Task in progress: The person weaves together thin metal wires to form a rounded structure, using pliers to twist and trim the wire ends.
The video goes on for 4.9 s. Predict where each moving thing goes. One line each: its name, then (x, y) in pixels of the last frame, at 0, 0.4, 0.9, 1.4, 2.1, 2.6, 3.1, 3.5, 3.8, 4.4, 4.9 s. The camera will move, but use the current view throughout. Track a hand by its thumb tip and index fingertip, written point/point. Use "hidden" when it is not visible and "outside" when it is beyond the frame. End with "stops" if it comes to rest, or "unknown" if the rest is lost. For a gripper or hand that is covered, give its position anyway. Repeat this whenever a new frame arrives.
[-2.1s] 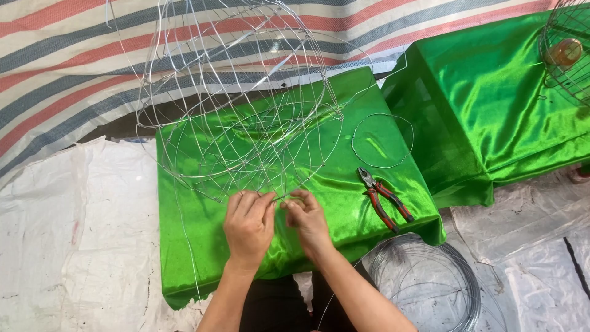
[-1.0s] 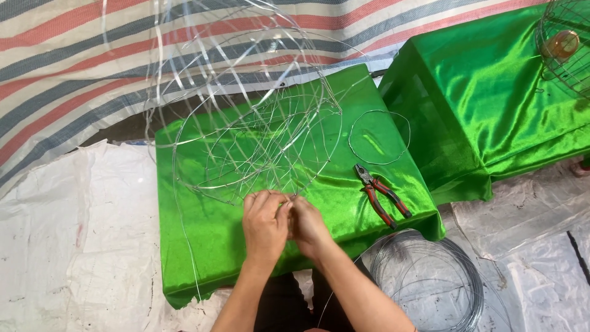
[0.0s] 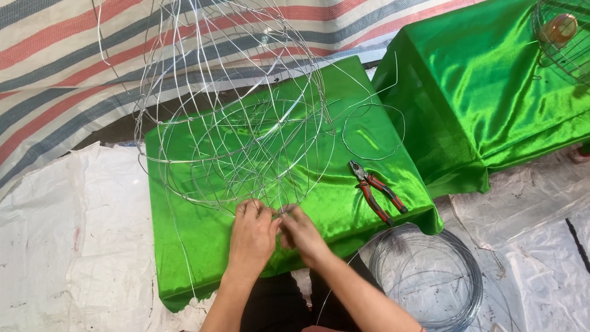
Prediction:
rounded wire cage frame: (235, 106) (233, 105) (233, 107) (232, 106) (236, 106) (235, 107) (232, 114) stops
right hand: (282, 215)/(278, 217) (276, 214)/(274, 212) (290, 212)/(286, 208) (272, 213)/(286, 205) (276, 217)/(287, 200) (277, 217)/(285, 201) (283, 220)/(284, 209) (274, 216)/(284, 208) (275, 217)/(285, 207) (287, 224)/(290, 213) (286, 226)/(279, 212)

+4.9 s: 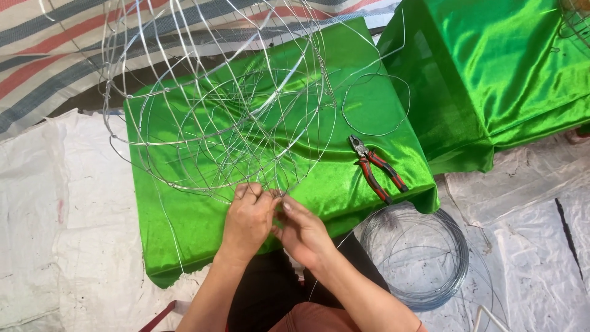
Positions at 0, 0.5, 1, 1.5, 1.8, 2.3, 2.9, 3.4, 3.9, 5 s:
red and black pliers: (372, 163) (372, 163) (371, 161) (373, 161) (373, 163) (372, 162) (378, 189) (307, 228) (302, 221) (306, 229)
left hand: (280, 199)/(269, 201) (282, 194)/(272, 199) (286, 195)/(276, 197) (288, 194)/(276, 177) (289, 194)/(275, 173) (288, 195)/(277, 195) (286, 196)/(277, 198) (285, 199)/(276, 194) (286, 199)/(278, 197) (283, 193)/(279, 189)
right hand: (284, 206)/(276, 192) (283, 195)/(274, 183) (366, 185)/(378, 176) (368, 182)/(378, 179) (370, 184)/(377, 181) (367, 187)/(374, 180) (367, 230)/(383, 226) (319, 269)/(300, 244) (310, 260)/(295, 236) (321, 275)/(314, 259)

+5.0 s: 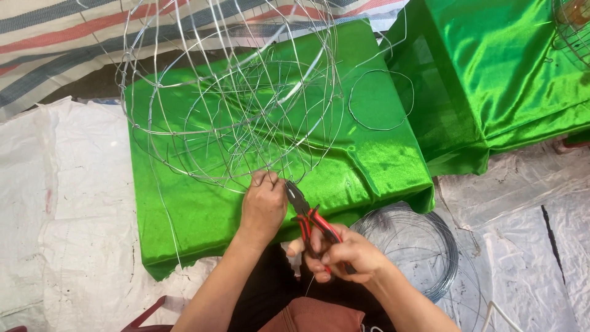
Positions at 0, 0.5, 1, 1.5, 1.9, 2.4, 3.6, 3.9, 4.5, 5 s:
rounded wire cage frame: (230, 77) (214, 66) (223, 65) (224, 71) (227, 68) (224, 73) (229, 84) (227, 82) (226, 85) (229, 87)
red and black pliers: (311, 219) (293, 331) (315, 223) (315, 225) (317, 216) (319, 219) (313, 221) (310, 221) (309, 225) (314, 225)
left hand: (285, 185)/(282, 182) (280, 161)/(270, 155) (284, 175)/(280, 165) (284, 180)/(287, 170) (280, 181)/(287, 171) (283, 183)/(282, 177) (281, 188)/(283, 172) (277, 187)/(282, 174) (276, 188)/(283, 175) (277, 193)/(282, 180)
right hand: (324, 266)/(318, 249) outside (322, 265)/(303, 245) (321, 265)/(306, 247) (328, 254)/(310, 237) (332, 256)/(318, 243) (327, 234)/(320, 231) (328, 235)/(314, 233) (329, 245)/(305, 233) (327, 244)/(317, 240)

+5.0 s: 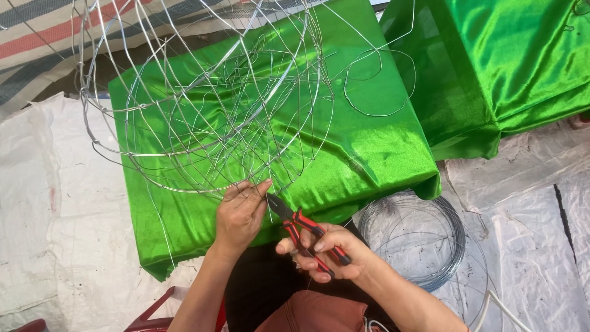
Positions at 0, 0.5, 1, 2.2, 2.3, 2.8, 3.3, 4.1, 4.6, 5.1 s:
rounded wire cage frame: (203, 83) (203, 83) (206, 83) (206, 86) (206, 85) (206, 81) (199, 76) (210, 90) (212, 93) (214, 94)
red and black pliers: (301, 230) (298, 233) (304, 228) (302, 229) (301, 228) (303, 220) (306, 266) (308, 266) (311, 266) (310, 255)
left hand: (264, 194)/(268, 182) (263, 196)/(266, 183) (267, 197)/(269, 184) (263, 199)/(272, 188) (265, 198)/(272, 190) (263, 194)/(266, 193) (261, 188)/(268, 189) (273, 212)/(278, 214) (275, 215)/(278, 220) (274, 219)/(276, 227)
right hand: (316, 250)/(305, 245) (314, 265)/(286, 248) (319, 261)/(302, 254) (327, 259)/(303, 257) (326, 260)/(307, 257) (326, 234)/(323, 222) (338, 304)/(292, 283) (337, 313)/(303, 285) (337, 304)/(312, 288) (325, 292)/(316, 291)

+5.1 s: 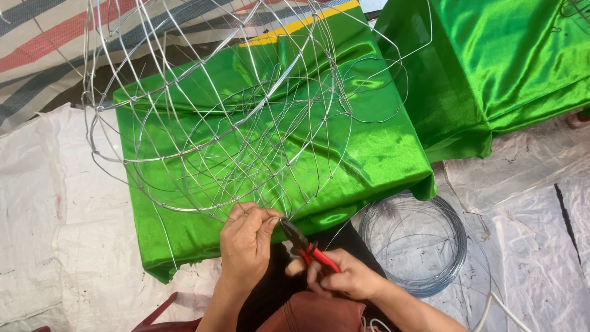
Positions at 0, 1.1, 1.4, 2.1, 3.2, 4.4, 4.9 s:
rounded wire cage frame: (216, 97) (215, 98) (220, 103) (227, 111) (231, 112) (231, 119) (230, 121)
red and black pliers: (311, 253) (322, 245) (319, 257) stops
left hand: (274, 216)/(276, 224) (278, 216)/(280, 220) (280, 225)/(284, 224) (281, 232)/(283, 226) (281, 224)/(285, 224) (279, 237)/(281, 232) (280, 238)/(284, 233)
right hand: (326, 289)/(317, 288) (339, 290)/(315, 278) (333, 301)/(316, 287) (313, 290)/(311, 283) (338, 281)/(319, 260) (333, 301)/(318, 292) (327, 298)/(316, 288)

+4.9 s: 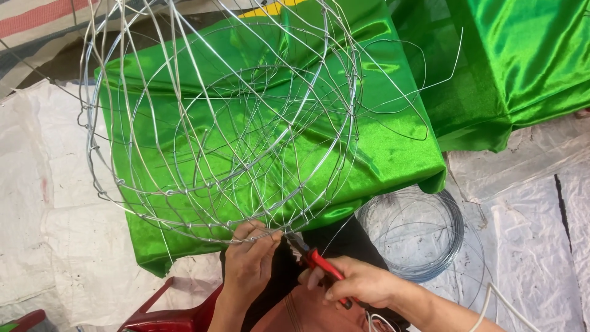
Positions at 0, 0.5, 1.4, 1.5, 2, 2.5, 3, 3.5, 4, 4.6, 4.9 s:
rounded wire cage frame: (221, 113) (215, 114) (207, 104) (203, 103) (200, 100) (205, 97) (225, 101) (269, 94) (254, 90) (254, 94) (265, 92)
red and black pliers: (315, 260) (315, 267) (317, 238) (316, 236) (313, 229) (317, 233) (325, 250) (327, 240) (331, 244) (322, 257) (321, 256)
left hand: (277, 240)/(281, 235) (279, 243)/(285, 236) (265, 233)/(272, 231) (264, 231)/(271, 232) (263, 227)/(273, 229) (271, 222)/(278, 221) (272, 230)/(276, 219) (262, 258)/(265, 250) (287, 231)/(289, 218) (289, 227)/(276, 206) (293, 229)/(280, 206)
right hand: (324, 302)/(314, 290) (324, 298)/(311, 284) (330, 240)/(321, 231) (329, 236)/(321, 229) (323, 225)/(325, 223) (324, 240)/(319, 232) (335, 283)/(310, 262) (329, 272)/(315, 260) (335, 279)/(320, 264) (332, 299)/(310, 271) (325, 294)/(305, 263)

